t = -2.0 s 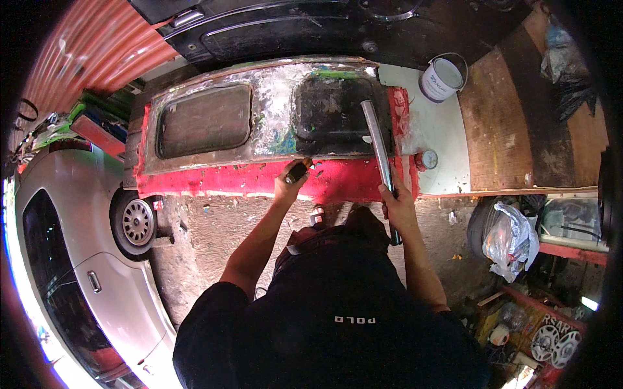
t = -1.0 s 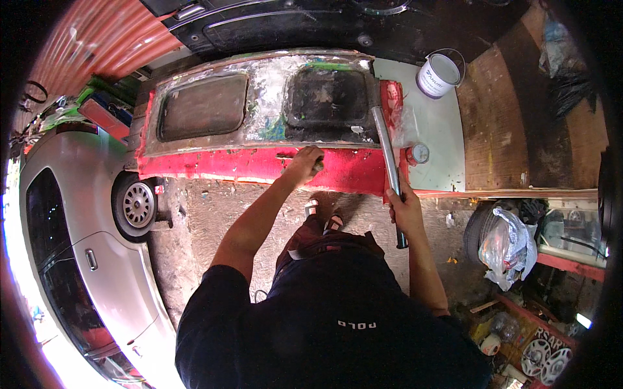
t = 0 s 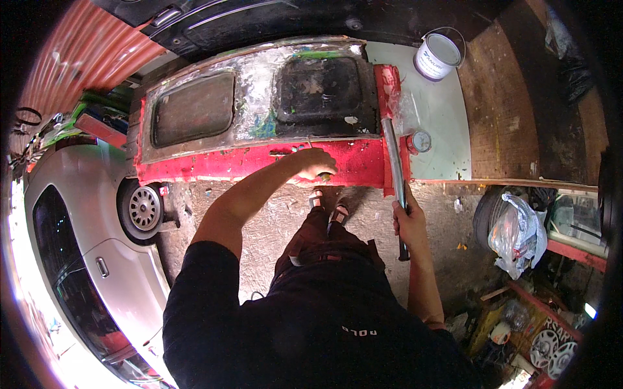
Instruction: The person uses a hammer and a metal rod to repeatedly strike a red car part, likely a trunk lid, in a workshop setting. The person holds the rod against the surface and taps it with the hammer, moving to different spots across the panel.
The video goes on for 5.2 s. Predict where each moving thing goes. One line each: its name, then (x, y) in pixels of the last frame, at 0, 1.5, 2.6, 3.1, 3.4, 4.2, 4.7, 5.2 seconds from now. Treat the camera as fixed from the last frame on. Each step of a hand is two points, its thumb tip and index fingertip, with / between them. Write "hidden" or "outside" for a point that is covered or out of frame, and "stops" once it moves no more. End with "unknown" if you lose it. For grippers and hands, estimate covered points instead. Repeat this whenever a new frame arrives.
chrome metal rod with black grip: (398, 184) (390, 189) (378, 190) (361, 197) (356, 210) (359, 179) (360, 192) (357, 191)
chisel with dark amber handle: (322, 171) (311, 175) (307, 171) (314, 167) (310, 169) (307, 168) (309, 172) (308, 174)
left hand: (319, 178)/(332, 174) (312, 187)/(315, 179) (306, 181)/(309, 173) (309, 168)/(314, 167) (307, 173)/(309, 173) (308, 177)/(309, 172) (309, 181)/(308, 175) (306, 182)/(308, 175)
right hand: (395, 203)/(403, 183) (387, 208)/(396, 186) (376, 209)/(385, 187) (369, 222)/(379, 210) (370, 223)/(374, 207) (368, 192)/(368, 175) (373, 201)/(371, 184) (367, 201)/(367, 185)

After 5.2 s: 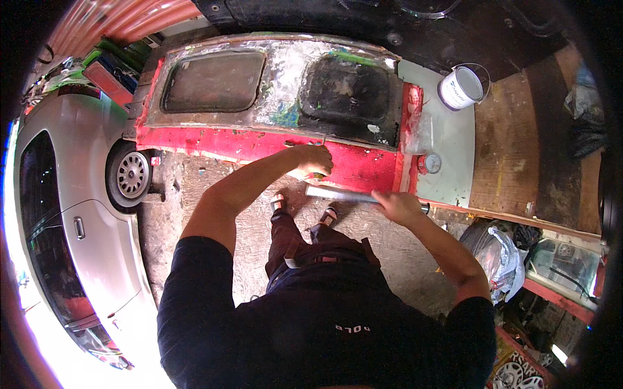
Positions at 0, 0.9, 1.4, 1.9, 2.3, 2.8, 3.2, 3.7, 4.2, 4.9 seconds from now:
chrome metal rod with black grip: (365, 198) (400, 163) (408, 160) (411, 169) (408, 169) (407, 171) (406, 172) (378, 182) (391, 180) (383, 153)
chisel with dark amber handle: (319, 171) (315, 118) (356, 157) (354, 163) (353, 161) (350, 160) (351, 160) (348, 147) (347, 136) (293, 99)
left hand: (316, 179)/(319, 172) (325, 125)/(325, 112) (355, 160)/(362, 152) (355, 165)/(359, 160) (355, 163)/(359, 158) (351, 164)/(355, 157) (353, 163)/(356, 157) (352, 150)/(354, 144) (350, 144)/(352, 132) (304, 102)/(295, 94)
right hand: (373, 209)/(375, 194) (400, 183)/(399, 175) (405, 179)/(403, 174) (408, 189)/(407, 181) (406, 189)/(405, 181) (405, 191)/(403, 183) (403, 192)/(403, 183) (380, 203)/(387, 193) (388, 203)/(391, 195) (381, 174)/(380, 175)

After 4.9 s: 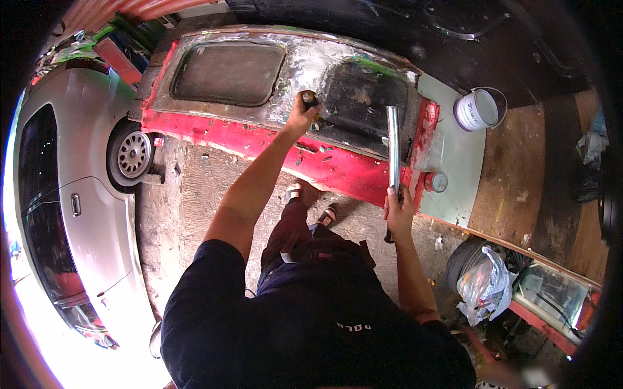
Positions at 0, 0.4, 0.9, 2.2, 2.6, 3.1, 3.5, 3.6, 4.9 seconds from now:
chrome metal rod with black grip: (394, 168) (372, 139) (370, 123) (392, 143) (392, 126) (403, 126) (400, 144) (399, 148) (392, 153)
chisel with dark amber handle: (310, 101) (329, 110) (327, 120) (355, 107) (354, 103) (351, 105) (359, 115) (358, 116) (359, 120)
left hand: (321, 106)/(313, 96) (337, 119)/(332, 105) (334, 126)/(329, 113) (363, 115)/(355, 99) (363, 112)/(357, 97) (358, 112)/(353, 100) (366, 124)/(362, 108) stops
right hand: (390, 189)/(389, 189) (369, 156)/(372, 160) (368, 138)/(374, 137) (390, 154)/(391, 155) (389, 137)/(392, 141) (401, 137)/(397, 143) (397, 154)/(394, 157) (396, 158)/(395, 159) (393, 165)/(396, 163)

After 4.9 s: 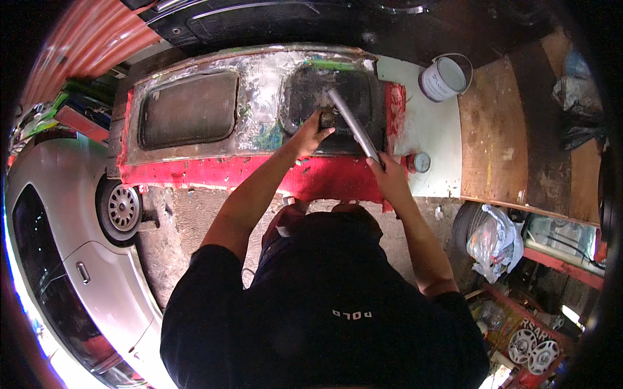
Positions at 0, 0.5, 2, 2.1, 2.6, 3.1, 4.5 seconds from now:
chrome metal rod with black grip: (367, 147) (374, 134) (369, 138) (370, 138) (362, 146) (354, 155) (354, 147)
right hand: (370, 159)/(373, 154) (374, 150)/(375, 147) (369, 158)/(373, 153) (369, 158)/(373, 155) (365, 164)/(371, 154) (356, 169)/(363, 161) (354, 155)/(360, 152)

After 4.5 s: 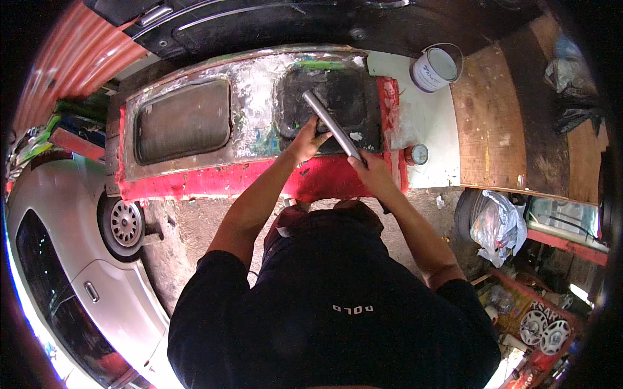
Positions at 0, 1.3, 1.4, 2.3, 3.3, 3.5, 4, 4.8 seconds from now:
chrome metal rod with black grip: (349, 149) (350, 155) (360, 151) (348, 145) (369, 151) stops
chisel with dark amber handle: (321, 127) (326, 130) (327, 126) (314, 127) (305, 136) (305, 137) (308, 133) (299, 135)
left hand: (332, 132)/(326, 117) (335, 135)/(331, 116) (334, 131)/(330, 112) (325, 133)/(314, 119) (317, 141)/(311, 130) (317, 142)/(311, 131) (320, 139)/(312, 129) (316, 138)/(304, 130)
right hand: (350, 157)/(355, 153) (354, 169)/(363, 160) (359, 168)/(364, 164) (352, 153)/(355, 145) (370, 165)/(370, 168) (369, 168)/(369, 171) (367, 166)/(366, 168) (367, 166)/(366, 167)

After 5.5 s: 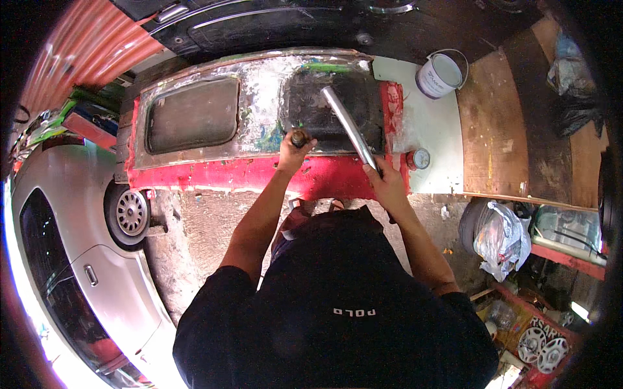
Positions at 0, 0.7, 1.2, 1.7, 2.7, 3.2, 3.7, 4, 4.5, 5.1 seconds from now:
chrome metal rod with black grip: (363, 151) (368, 149) (366, 146) (365, 146) (370, 135) (366, 140) (360, 133) (351, 144) (361, 137) (363, 142)
right hand: (364, 167)/(368, 160) (372, 163)/(373, 157) (370, 161)/(372, 157) (368, 161)/(370, 154) (373, 150)/(374, 150) (370, 155)/(370, 150) (366, 153)/(368, 145) (352, 150)/(358, 146) (365, 151)/(366, 147) (365, 154)/(367, 158)

